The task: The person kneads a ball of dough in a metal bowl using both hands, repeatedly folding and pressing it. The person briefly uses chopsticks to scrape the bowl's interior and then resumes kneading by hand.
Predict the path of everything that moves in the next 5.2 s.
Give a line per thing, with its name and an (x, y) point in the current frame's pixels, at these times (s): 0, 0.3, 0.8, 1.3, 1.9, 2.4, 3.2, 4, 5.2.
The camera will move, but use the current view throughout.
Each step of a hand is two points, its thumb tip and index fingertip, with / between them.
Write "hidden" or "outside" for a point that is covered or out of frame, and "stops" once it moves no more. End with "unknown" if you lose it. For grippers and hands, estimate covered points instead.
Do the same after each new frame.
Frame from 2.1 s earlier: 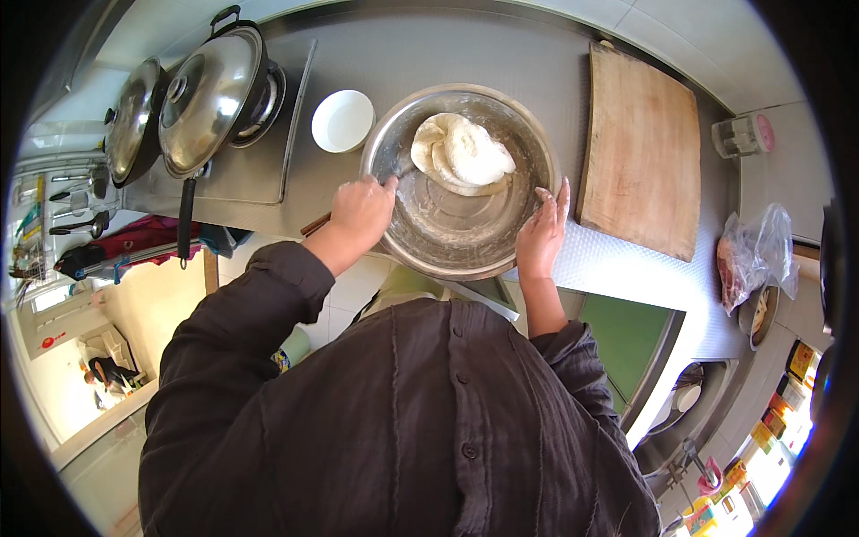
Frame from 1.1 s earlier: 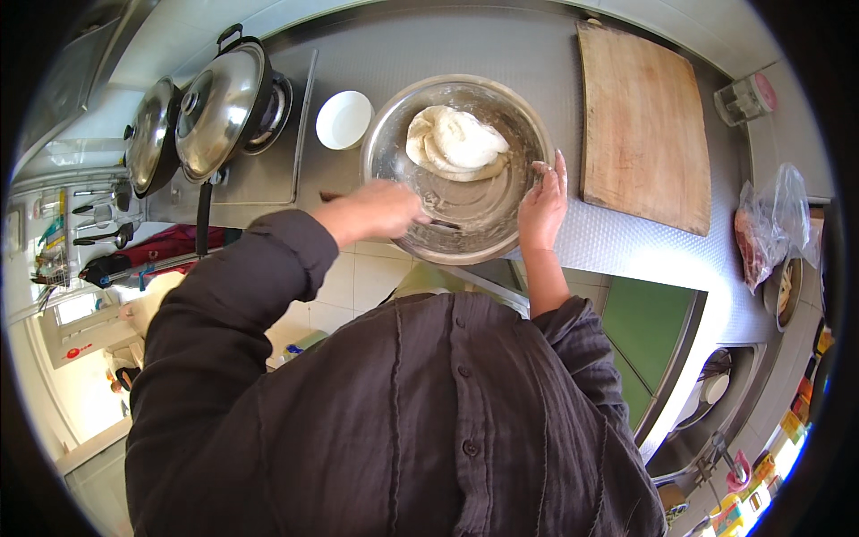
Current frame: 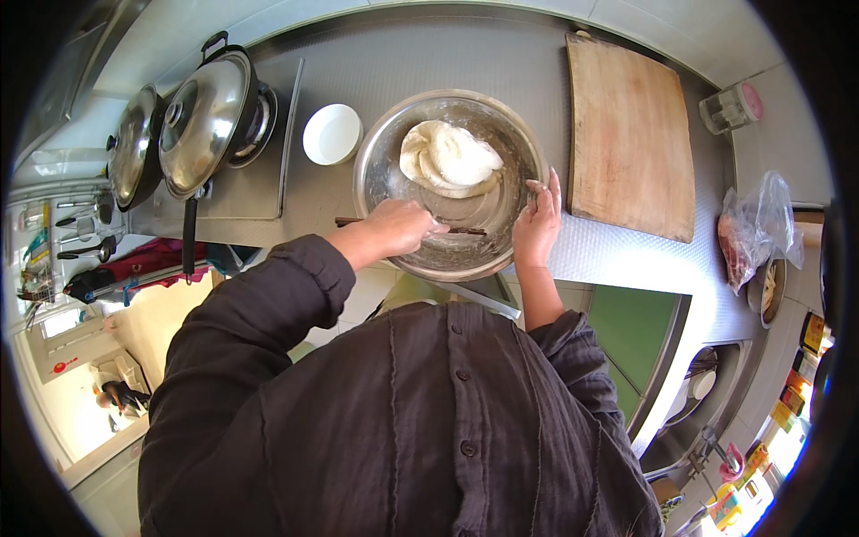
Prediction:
ball of dough: (450, 158) (450, 158) (443, 147) (461, 194) (460, 218) (456, 220) stops
pair of dark chopsticks: (411, 227) (400, 227) (378, 226) (371, 211) (384, 188) (384, 183) (403, 177) (409, 171) (387, 164)
left hand: (419, 231)/(440, 230) (405, 231)/(433, 228) (392, 224)/(408, 216) (384, 206)/(406, 200) (392, 186)/(419, 178) (390, 184)/(419, 174) (404, 177)/(435, 172) (423, 173)/(448, 175) (393, 165)/(404, 153)
right hand: (538, 206)/(533, 184) (538, 205)/(534, 183) (452, 182)/(458, 126) (479, 238)/(479, 187) (481, 249)/(461, 226) (472, 246)/(452, 222) (469, 240)/(455, 224) stops

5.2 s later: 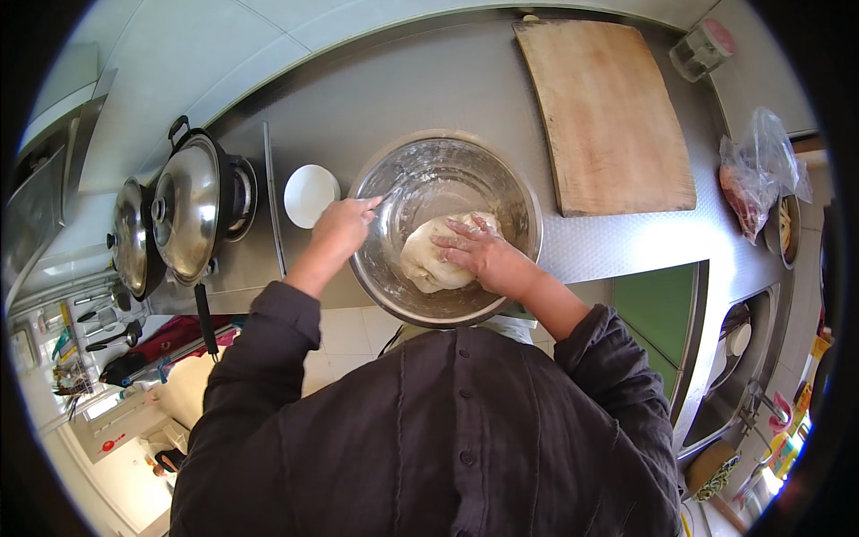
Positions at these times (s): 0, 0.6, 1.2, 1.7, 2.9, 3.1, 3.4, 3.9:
ball of dough: (447, 251) (449, 248) (459, 237) (459, 237) (503, 212) (492, 197) (424, 200) (439, 212)
pair of dark chopsticks: (368, 211) (399, 223) (420, 232) (431, 248) (308, 195) stops
large metal mixing bowl: (444, 228) (444, 228) (444, 228) (444, 228) (465, 222) (458, 216) (452, 208) (455, 198)
left hand: (372, 213)/(380, 197) (411, 214)/(423, 204) (424, 224)/(434, 232) (427, 261)/(430, 269) (395, 211)/(377, 190) (391, 207)/(373, 187) (382, 196)/(367, 180) (396, 186)/(390, 178)
right hand: (465, 266)/(441, 256) (474, 259)/(446, 247) (458, 199)/(456, 202) (482, 152)/(469, 165) (497, 208)/(532, 180) (479, 179)/(506, 149) (410, 202)/(400, 169) (429, 240)/(410, 196)

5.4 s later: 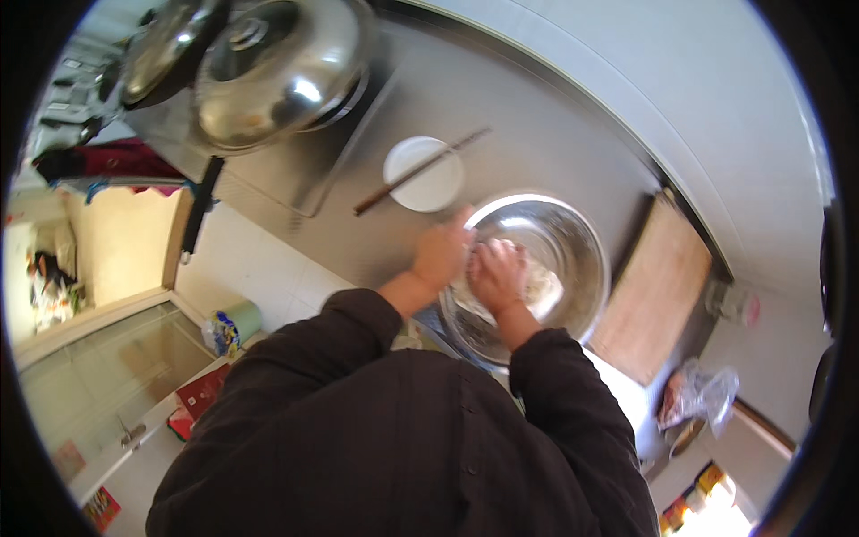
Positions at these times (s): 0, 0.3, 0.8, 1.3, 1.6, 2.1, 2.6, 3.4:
ball of dough: (521, 286) (526, 267) (521, 262) (511, 282) (516, 280) (519, 277) (516, 309) (520, 298)
large metal mixing bowl: (523, 281) (520, 281) (534, 265) (517, 287) stops
left hand: (472, 235)/(468, 209) (491, 222)/(488, 191) (519, 241)/(514, 213) (525, 296)/(529, 253) (518, 265)/(518, 250) (530, 285)/(527, 257) (496, 323)/(497, 283) (501, 305)/(492, 264)
right hand: (474, 256)/(481, 254) (496, 229)/(500, 224) (563, 245)/(550, 247) (549, 278)/(556, 266) (534, 263)/(544, 244) (545, 237)/(543, 234) (503, 299)/(514, 285) (574, 257)/(549, 269)

